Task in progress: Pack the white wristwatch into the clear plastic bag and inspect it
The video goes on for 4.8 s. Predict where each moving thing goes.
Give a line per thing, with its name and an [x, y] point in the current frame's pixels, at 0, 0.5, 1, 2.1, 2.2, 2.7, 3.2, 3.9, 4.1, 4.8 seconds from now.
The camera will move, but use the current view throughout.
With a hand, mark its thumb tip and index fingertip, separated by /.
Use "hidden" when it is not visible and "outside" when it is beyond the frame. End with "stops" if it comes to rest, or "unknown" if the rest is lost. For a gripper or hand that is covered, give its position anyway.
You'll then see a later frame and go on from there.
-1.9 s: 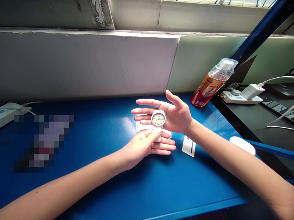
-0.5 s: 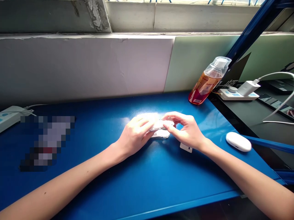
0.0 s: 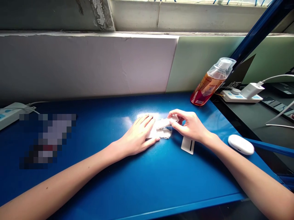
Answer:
left hand: [159, 140]/[157, 121] [157, 135]/[158, 122] stops
right hand: [171, 123]/[169, 120] [179, 118]/[176, 119] [169, 124]/[164, 121] [165, 130]/[163, 127] [166, 129]/[165, 126] [164, 127]/[163, 124] [170, 127]/[162, 122] [169, 130]/[159, 118] [168, 129]/[160, 117] [167, 128]/[162, 124]

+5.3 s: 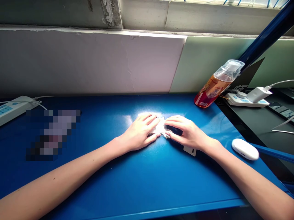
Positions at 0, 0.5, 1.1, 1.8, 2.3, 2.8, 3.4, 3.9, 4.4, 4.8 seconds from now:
right hand: [167, 134]/[163, 128] [167, 132]/[163, 129] [168, 130]/[162, 128] [166, 132]/[161, 129] [163, 136]/[160, 126] [164, 135]/[160, 125] [166, 130]/[163, 125] [165, 134]/[161, 121] [172, 124]/[165, 118] [173, 124]/[168, 123]

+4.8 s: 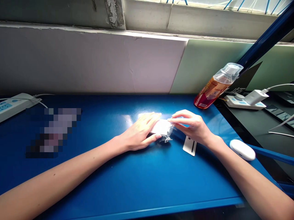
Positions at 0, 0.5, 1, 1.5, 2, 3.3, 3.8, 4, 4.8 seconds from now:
white wristwatch: [161, 127] [170, 121] [165, 129] [164, 130] [163, 129] [162, 126] stops
clear plastic bag: [162, 129] [167, 124] [165, 134] [165, 133] [163, 132] stops
left hand: [161, 137]/[162, 118] [155, 130]/[158, 110] [162, 148]/[166, 119] [162, 146]/[162, 124] [161, 146]/[162, 121] [161, 142]/[159, 117] stops
right hand: [173, 124]/[168, 123] [180, 114]/[178, 116] [171, 120]/[169, 120] [170, 134]/[166, 119] [170, 147]/[164, 118] [169, 143]/[166, 116] stops

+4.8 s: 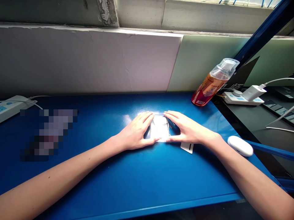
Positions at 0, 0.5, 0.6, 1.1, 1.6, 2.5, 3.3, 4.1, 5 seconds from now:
left hand: [158, 140]/[156, 116] [158, 140]/[156, 116] [158, 140]/[156, 116] [158, 140]/[156, 117] [158, 141]/[156, 118] [158, 145]/[157, 120] [150, 123]/[150, 117] [154, 136]/[154, 117] [151, 139]/[147, 117]
right hand: [166, 142]/[163, 115] [165, 142]/[163, 116] [165, 142]/[164, 116] [166, 142]/[162, 115] [166, 143]/[162, 115] [167, 146]/[161, 117] [167, 129]/[167, 125] [166, 132]/[163, 115] [165, 136]/[162, 116]

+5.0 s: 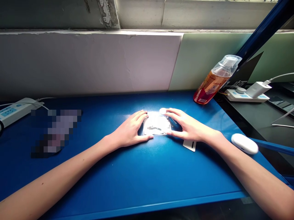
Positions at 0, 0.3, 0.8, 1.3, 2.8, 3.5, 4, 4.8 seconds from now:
right hand: [167, 135]/[164, 114] [168, 134]/[163, 114] [168, 134]/[163, 113] [168, 134]/[163, 113] [168, 134]/[164, 113] [169, 137]/[167, 117] [170, 136]/[167, 115] [171, 141]/[167, 120]

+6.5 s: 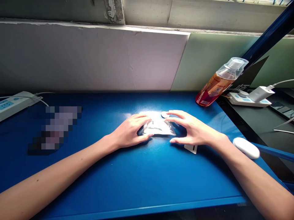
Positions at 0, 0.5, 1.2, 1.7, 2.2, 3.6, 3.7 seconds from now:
left hand: [151, 135]/[153, 121] [145, 128]/[149, 127] [153, 138]/[154, 120] [155, 142]/[153, 122] [155, 140]/[152, 121] [155, 139]/[151, 117] [155, 139]/[151, 117]
right hand: [171, 142]/[165, 120] [173, 127]/[171, 128] [169, 132]/[165, 120] [168, 140]/[162, 121] [168, 141]/[163, 122] [171, 136]/[168, 116] [171, 136]/[168, 116]

